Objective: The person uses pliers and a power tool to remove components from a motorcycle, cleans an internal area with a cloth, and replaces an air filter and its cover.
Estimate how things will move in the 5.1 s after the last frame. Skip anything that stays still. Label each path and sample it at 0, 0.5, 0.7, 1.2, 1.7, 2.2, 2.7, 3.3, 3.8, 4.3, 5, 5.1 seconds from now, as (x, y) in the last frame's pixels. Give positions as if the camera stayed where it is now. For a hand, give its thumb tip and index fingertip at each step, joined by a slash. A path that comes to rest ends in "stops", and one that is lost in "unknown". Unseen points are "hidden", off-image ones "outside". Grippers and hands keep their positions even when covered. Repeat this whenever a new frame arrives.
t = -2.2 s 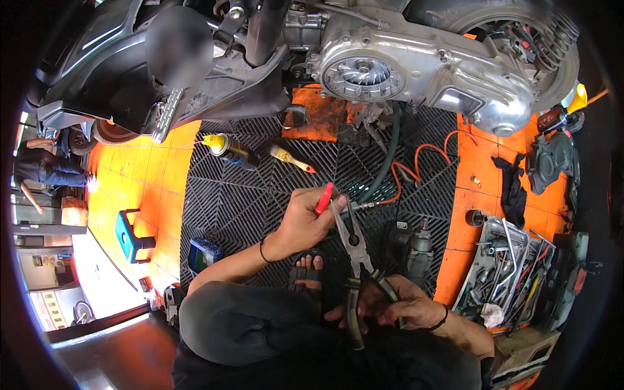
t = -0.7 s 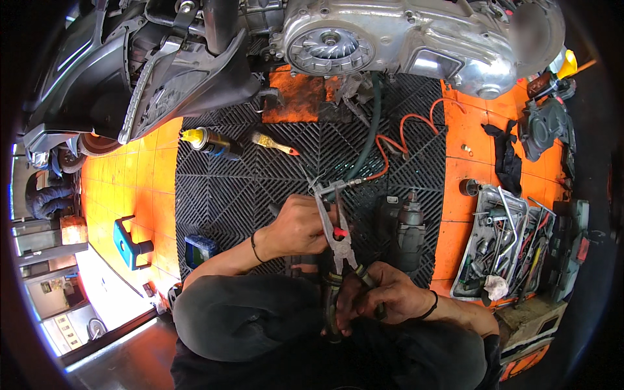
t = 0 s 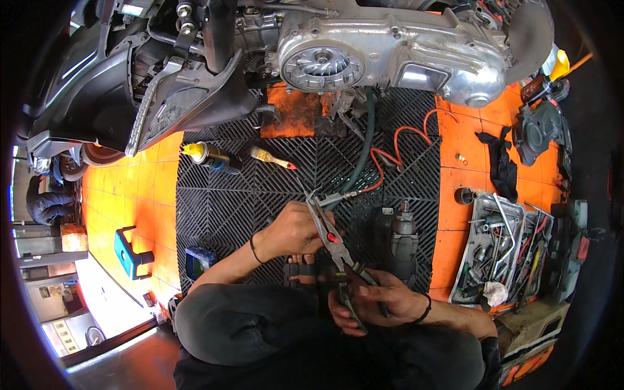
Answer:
long-nose pliers with green-black handles: (342, 258) (349, 257) (349, 268) (369, 267) (349, 256) (322, 274) (331, 260) (336, 266) stops
small oil bottle with red nozzle: (327, 234) (334, 232) (341, 243) (358, 235) (338, 235) (319, 235) (257, 218) (471, 198) (516, 82) (519, 72) (532, 43) (534, 41)
left hand: (338, 235)/(326, 229) (343, 227)/(329, 220) (346, 245)/(341, 234) (356, 245)/(349, 235) (344, 240)/(336, 232) (335, 243)/(333, 233) (279, 220)/(280, 217) (504, 240)/(488, 182) (141, 99)/(124, 78) (156, 91)/(135, 84) (158, 96)/(135, 85) (163, 91)/(139, 80)
right hand: (357, 284)/(335, 292) (344, 289)/(331, 288) (341, 294)/(320, 285) (361, 284)/(349, 290) (342, 276)/(336, 284) (330, 281)/(344, 271) (338, 282)/(348, 264) (466, 193)/(439, 177) (528, 92)/(521, 85) (528, 77)/(525, 75) (539, 43)/(549, 38) (539, 40)/(549, 38)

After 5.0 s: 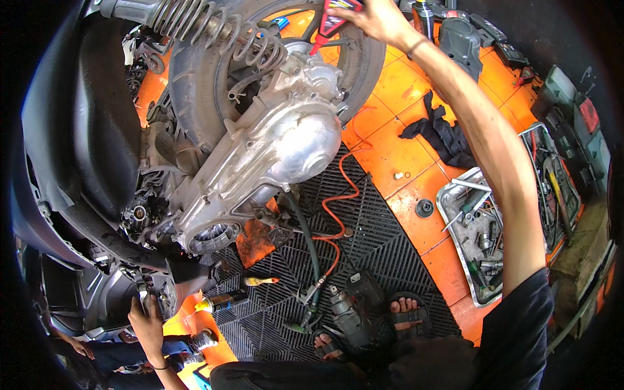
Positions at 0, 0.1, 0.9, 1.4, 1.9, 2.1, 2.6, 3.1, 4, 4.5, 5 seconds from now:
small oil bottle with red nozzle: (333, 18) (330, 13) (297, 31) hidden hidden hidden hidden hidden hidden hidden hidden
grey cordless impact wrench: (349, 318) (349, 318) (349, 318) (349, 318) (349, 318) (349, 318) (345, 319) (331, 321) (210, 291) (194, 285) (206, 281)
long steel socket: (268, 330) (268, 330) (268, 330) (268, 330) (268, 330) (274, 320) (267, 319) (317, 281) (226, 219) (227, 217) (219, 213)
left hand: (152, 299)/(138, 295) (152, 296)/(137, 293) (152, 300)/(136, 295) (151, 298)/(140, 295) (244, 329)/(248, 327) (272, 322)/(270, 314) (268, 308)/(274, 315) (296, 262)/(315, 269) (215, 211)/(247, 220) (209, 205)/(237, 216) (204, 204)/(230, 211)
right hand: (335, 8)/outside (331, 6)/outside (298, 20)/outside (287, 36)/outside (414, 165)/(418, 138) (406, 297)/(388, 271) (362, 302)/(352, 292) (358, 319)/(353, 305) (286, 275)/(263, 239) (285, 270)/(264, 232) (285, 262)/(260, 231)

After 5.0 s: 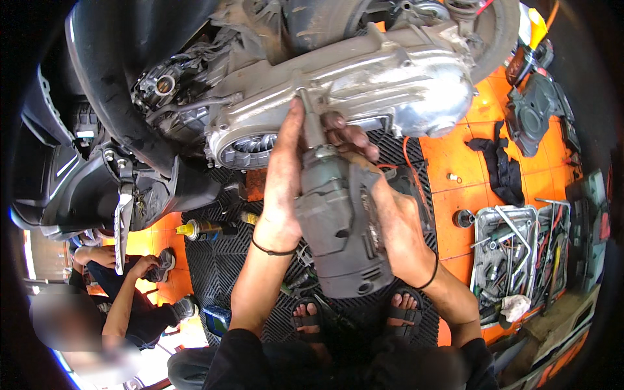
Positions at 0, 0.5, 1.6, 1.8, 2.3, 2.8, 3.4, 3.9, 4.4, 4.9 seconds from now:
grey cordless impact wrench: (341, 224) (382, 262) (452, 203) (452, 200) (444, 198) (444, 198) (514, 181) (510, 177) (507, 175) (502, 182)
long steel socket: (311, 122) (306, 138) (399, 146) (398, 144) (397, 143) (400, 151) (458, 122) (453, 113) stops
left hand: (290, 101)/(334, 126) (283, 112)/(313, 144) (411, 149)/(412, 164) (410, 150)/(410, 164) (411, 149)/(402, 157) (399, 135)/(401, 150) (472, 131)/(468, 140) (471, 123)/(469, 134) (469, 121)/(467, 127) (475, 122)/(465, 114)
right hand: (360, 218)/(355, 169) (365, 236)/(359, 190) (381, 215)/(380, 200) (382, 212)/(383, 193) (373, 210)/(381, 190) (379, 201)/(386, 185) (434, 194)/(431, 196) (426, 199)/(426, 187) (453, 181)/(452, 180) (451, 179)/(454, 171)

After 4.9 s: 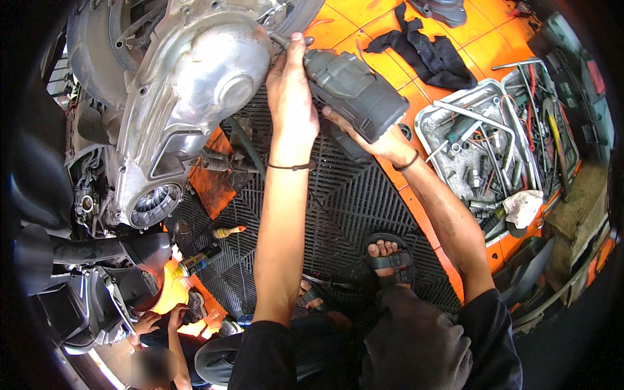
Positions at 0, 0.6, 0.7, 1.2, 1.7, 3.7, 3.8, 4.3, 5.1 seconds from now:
grey cordless impact wrench: (353, 93) (345, 184) (328, 180) (270, 230) (273, 211) (247, 239) (245, 239) (253, 252) (218, 259)
long steel socket: (281, 41) (281, 124) (268, 127) (215, 176) (213, 162) (202, 194) (200, 195) (212, 210) (180, 224)
left hand: (301, 38)/(304, 33) (284, 134)/(306, 138) (272, 134)/(291, 134) (218, 186)/(231, 171) (220, 164)/(235, 162) (203, 195)/(214, 194) (201, 194)/(212, 195) (209, 207)/(224, 209) (176, 230)/(183, 212)
right hand: (327, 113)/(332, 101) (351, 173)/(343, 135) (335, 177)/(324, 136) (279, 214)/(246, 191) (253, 188)/(247, 162) (257, 220)/(222, 207) (256, 220)/(220, 208) (268, 229)/(227, 223) (225, 241)/(191, 233)

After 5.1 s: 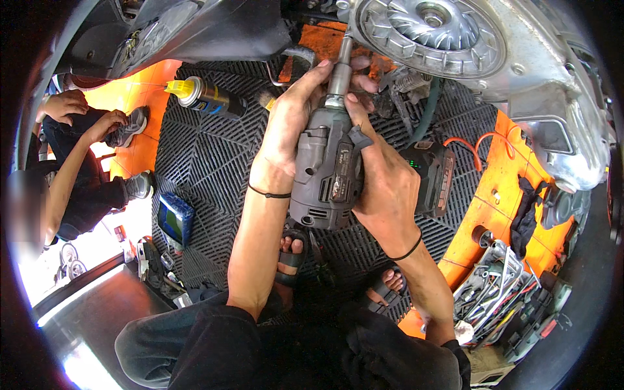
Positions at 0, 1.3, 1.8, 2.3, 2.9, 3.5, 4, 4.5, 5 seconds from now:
grey cordless impact wrench: (328, 168) (314, 201) (302, 198) (249, 237) (403, 334) (440, 320) (438, 300) (522, 282) (562, 226)
long steel socket: (342, 66) (330, 21) (325, 20) (400, 139) (428, 210) (462, 223) (442, 217) (548, 219) (563, 200)
left hand: (325, 63)/(366, 66) (299, 26)/(341, 44) (302, 13)/(340, 31) (295, 27)/(327, 45) (447, 209)/(432, 190) (466, 242)/(455, 220) (457, 245)/(450, 232) (452, 202)/(447, 190) (451, 214)/(444, 209)
right hand: (354, 158)/(354, 102) (338, 162)/(345, 79) (316, 173)/(332, 79) (339, 198)/(328, 101) (368, 235)/(374, 188) (409, 241)/(419, 220) (391, 245)/(395, 234) (493, 224)/(510, 225) (542, 193)/(546, 195)

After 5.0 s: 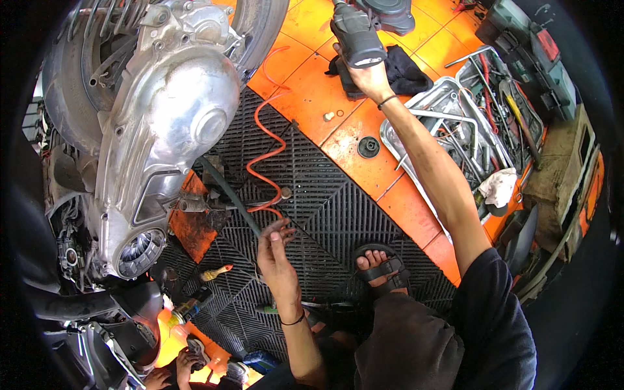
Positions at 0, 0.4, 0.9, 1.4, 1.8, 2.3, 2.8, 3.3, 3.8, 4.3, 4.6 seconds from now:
grey cordless impact wrench: (357, 37) (359, 50) stops
long steel socket: (330, 27) (333, 0) (333, 0) (333, 0) (333, 0) (333, 0) (333, 0) (333, 0) (333, 0) hidden hidden
black cloth: (400, 74) (400, 74) (400, 74) (407, 62) (393, 116) (415, 147) (400, 152) (404, 156) (403, 173) hidden hidden
left hand: (273, 232)/(282, 223) (305, 236)/(306, 228) (313, 244)/(306, 229) (317, 244)/(307, 230) (375, 229)/(372, 220) (402, 190)/(395, 170) (399, 185)/(384, 198) (381, 224)/(389, 193) (230, 374)/(211, 349) (401, 382)/(403, 386) (409, 356)/(407, 361)
right hand: (334, 52)/(342, 41) (367, 104)/(391, 82) (382, 210)/(382, 195) (413, 75)/(429, 67) (394, 142)/(407, 98) (426, 154)/(424, 147) (410, 171)/(403, 167) (430, 169)/(430, 169) (353, 272)/(351, 269) (362, 295)/(362, 294) (361, 303)/(361, 302)

